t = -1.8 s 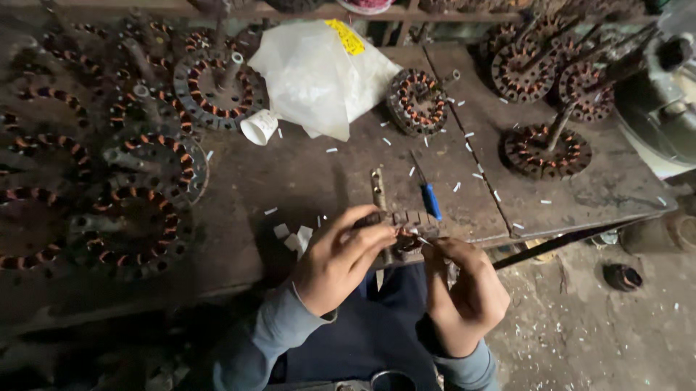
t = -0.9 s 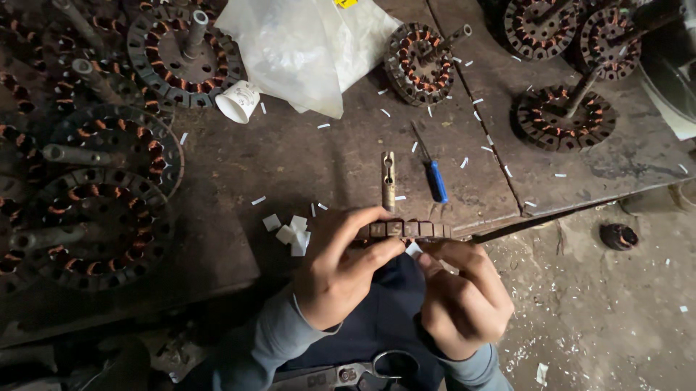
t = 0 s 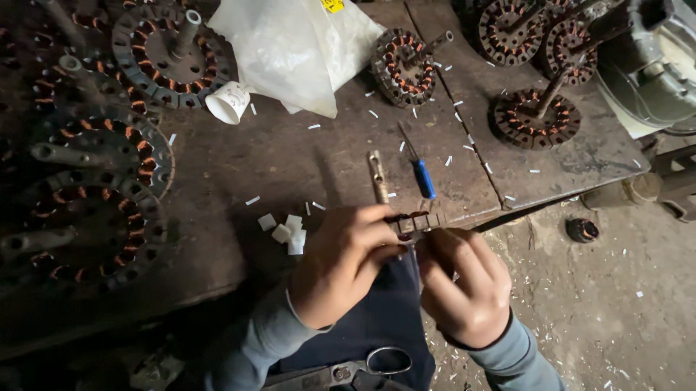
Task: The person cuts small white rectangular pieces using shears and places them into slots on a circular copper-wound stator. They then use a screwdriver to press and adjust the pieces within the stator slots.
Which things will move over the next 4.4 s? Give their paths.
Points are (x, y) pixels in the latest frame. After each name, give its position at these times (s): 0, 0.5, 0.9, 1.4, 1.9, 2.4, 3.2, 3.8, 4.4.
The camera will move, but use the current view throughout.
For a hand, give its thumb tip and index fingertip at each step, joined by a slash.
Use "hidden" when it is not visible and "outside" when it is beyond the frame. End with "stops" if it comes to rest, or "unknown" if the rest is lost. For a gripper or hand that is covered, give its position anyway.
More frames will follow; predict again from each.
copper-wound stator with metal shaft: (396, 227) (402, 238) (407, 238) (411, 242) (411, 231) (401, 222) (405, 231) (407, 232) (416, 237)
blue-handled screwdriver: (420, 169) (420, 169) (420, 169) (420, 169) (420, 169) (536, 224) (531, 241) (522, 231) (525, 257)
small white paper piece: (410, 245) (430, 246) (433, 247) hidden hidden hidden hidden hidden hidden
left hand: (396, 249)/(395, 223) (421, 255)/(413, 226) (422, 256)/(417, 223) (422, 261)/(413, 225) (423, 250)/(415, 213) (415, 243)/(403, 205) (413, 252)/(403, 220) (418, 254)/(406, 224) (435, 263)/(425, 222)
right hand: (430, 270)/(427, 245) (448, 250)/(456, 251) (453, 260)/(456, 256) (473, 318)/(476, 310) (461, 203)/(474, 195) (580, 237)/(588, 229) (606, 253)/(634, 233) (566, 240)/(634, 232) (574, 266)/(604, 259)

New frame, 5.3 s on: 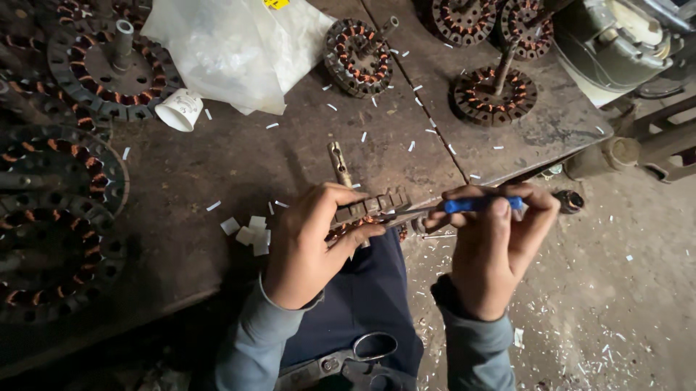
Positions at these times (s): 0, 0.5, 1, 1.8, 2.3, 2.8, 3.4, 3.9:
copper-wound stator with metal shaft: (361, 212) (362, 215) (361, 217) (355, 220) (354, 219) (349, 219) stops
blue-handled screwdriver: (462, 205) (424, 206) (429, 208) (400, 221) (413, 214) (415, 214) (417, 214) (437, 221)
left hand: (379, 229)/(356, 198) (370, 233)/(353, 202) (370, 235)/(354, 205) (372, 236)/(358, 205) (369, 237)/(356, 206) (360, 235)/(353, 206) (368, 238)/(350, 204) (357, 238)/(347, 209)
right hand: (501, 205)/(509, 198) (436, 208)/(453, 179) (450, 219)/(465, 182) (410, 224)/(431, 189) (409, 226)/(412, 199) (367, 268)/(346, 244) (429, 219)/(462, 183) (450, 216)/(479, 208)

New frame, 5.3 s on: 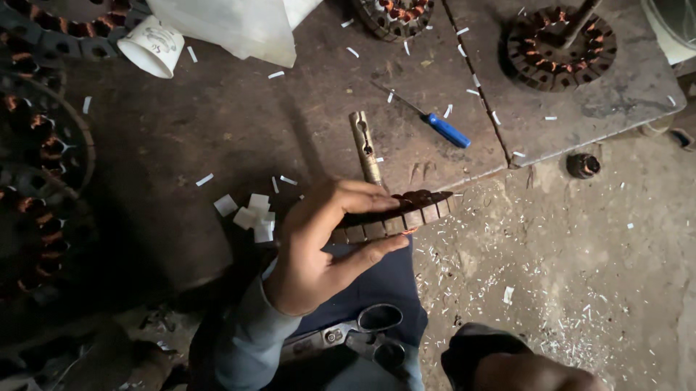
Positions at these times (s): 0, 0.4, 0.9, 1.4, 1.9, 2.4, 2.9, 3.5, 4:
copper-wound stator with metal shaft: (389, 219) (387, 216) (391, 226) (390, 225) (390, 225) (383, 222) (378, 226) (384, 250) (391, 261)
small white paper piece: hidden (481, 363) (418, 259) (415, 255) (412, 249) hidden hidden hidden hidden
left hand: (399, 243)/(382, 204) (398, 244)/(380, 204) (383, 253)/(386, 214) (383, 257)/(386, 214) (385, 256)/(383, 214) (387, 250)/(382, 210) (385, 264)/(380, 217) (397, 293)/(378, 258) (403, 301)/(392, 268)
right hand: (486, 336)/(508, 314) (479, 348)/(503, 331) (429, 254)/(445, 265) (429, 256)/(433, 253) (427, 257)/(418, 262) (430, 253)/(416, 256) (410, 265)/(404, 253) (393, 288)/(420, 232) (401, 289)/(432, 242)

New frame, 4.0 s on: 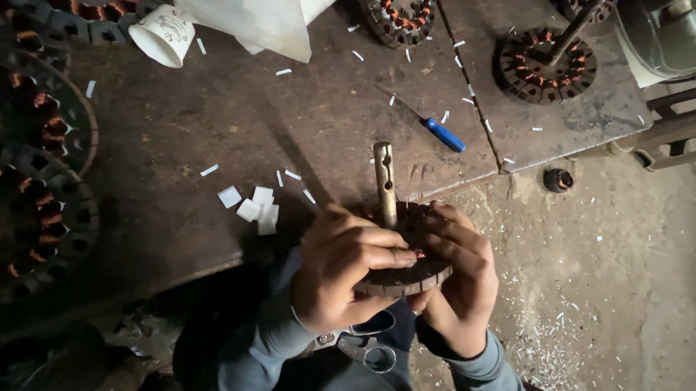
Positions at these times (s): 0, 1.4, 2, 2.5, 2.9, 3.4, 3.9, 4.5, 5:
copper-wound stator with metal shaft: (400, 251) (386, 221) (395, 230) (390, 225) (391, 222) (391, 232) (385, 226) (386, 200) (399, 182)
blue-handled screwdriver: (433, 126) (433, 126) (433, 126) (454, 129) (589, 282) (541, 281) (618, 245) (439, 121) (439, 121)
left hand: (412, 288)/(404, 256) (384, 242)/(383, 200) (399, 254)/(401, 213) (406, 253)/(405, 204) (410, 254)/(408, 204) (407, 259)/(402, 215) (400, 245)/(392, 207) (416, 213)/(397, 172) (419, 192)/(397, 150)
right hand: (409, 279)/(439, 233) (405, 242)/(432, 226) (437, 239)/(475, 222) (472, 153)/(484, 144) (694, 320)/(675, 276) (581, 302)/(593, 261) (622, 253)/(653, 226) (476, 204)/(487, 182) (228, 254)/(205, 221)

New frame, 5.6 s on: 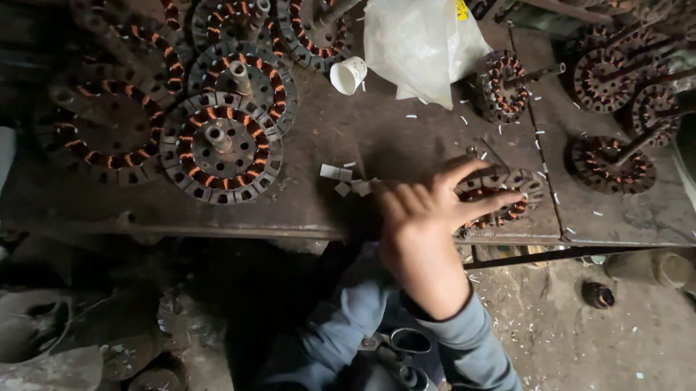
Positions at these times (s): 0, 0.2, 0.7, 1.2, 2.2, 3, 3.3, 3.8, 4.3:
copper-wound stator with metal shaft: (496, 198) (499, 199) (505, 202) (495, 214) (496, 206) stops
small white paper piece: hidden hidden (348, 200) (403, 207) (522, 222) (521, 217) hidden hidden hidden
left hand: (507, 196)/(482, 163) (522, 208)/(508, 173) (517, 206)/(508, 172) (506, 222)/(501, 187) (501, 221)/(506, 195) (502, 225)/(511, 192) (503, 222)/(509, 192) (501, 217)/(508, 187) (499, 221)/(505, 185)
right hand: (394, 219)/(382, 189) (397, 220)/(388, 200) (341, 239)/(347, 201) (463, 260)/(471, 241) (530, 231)/(545, 229) (523, 248)/(526, 223) (525, 248)/(524, 220) (529, 246)/(525, 217) (523, 249)/(521, 223)

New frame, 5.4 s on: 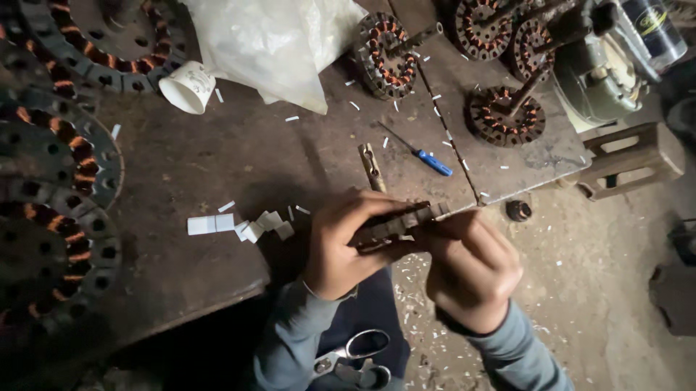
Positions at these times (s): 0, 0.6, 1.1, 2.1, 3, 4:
copper-wound stator with metal shaft: (396, 224) (407, 267) (416, 272) (406, 258) (394, 264) (379, 254)
left hand: (414, 244)/(404, 206) (410, 301)/(410, 270) (419, 301)/(419, 270) (388, 284)/(407, 250) (399, 282)/(398, 254) (390, 278)/(382, 240)
right hand: (444, 244)/(429, 230) (414, 303)/(432, 253) (425, 307)/(439, 255) (422, 275)/(428, 247) (401, 274)/(442, 229) (394, 260)/(409, 255)

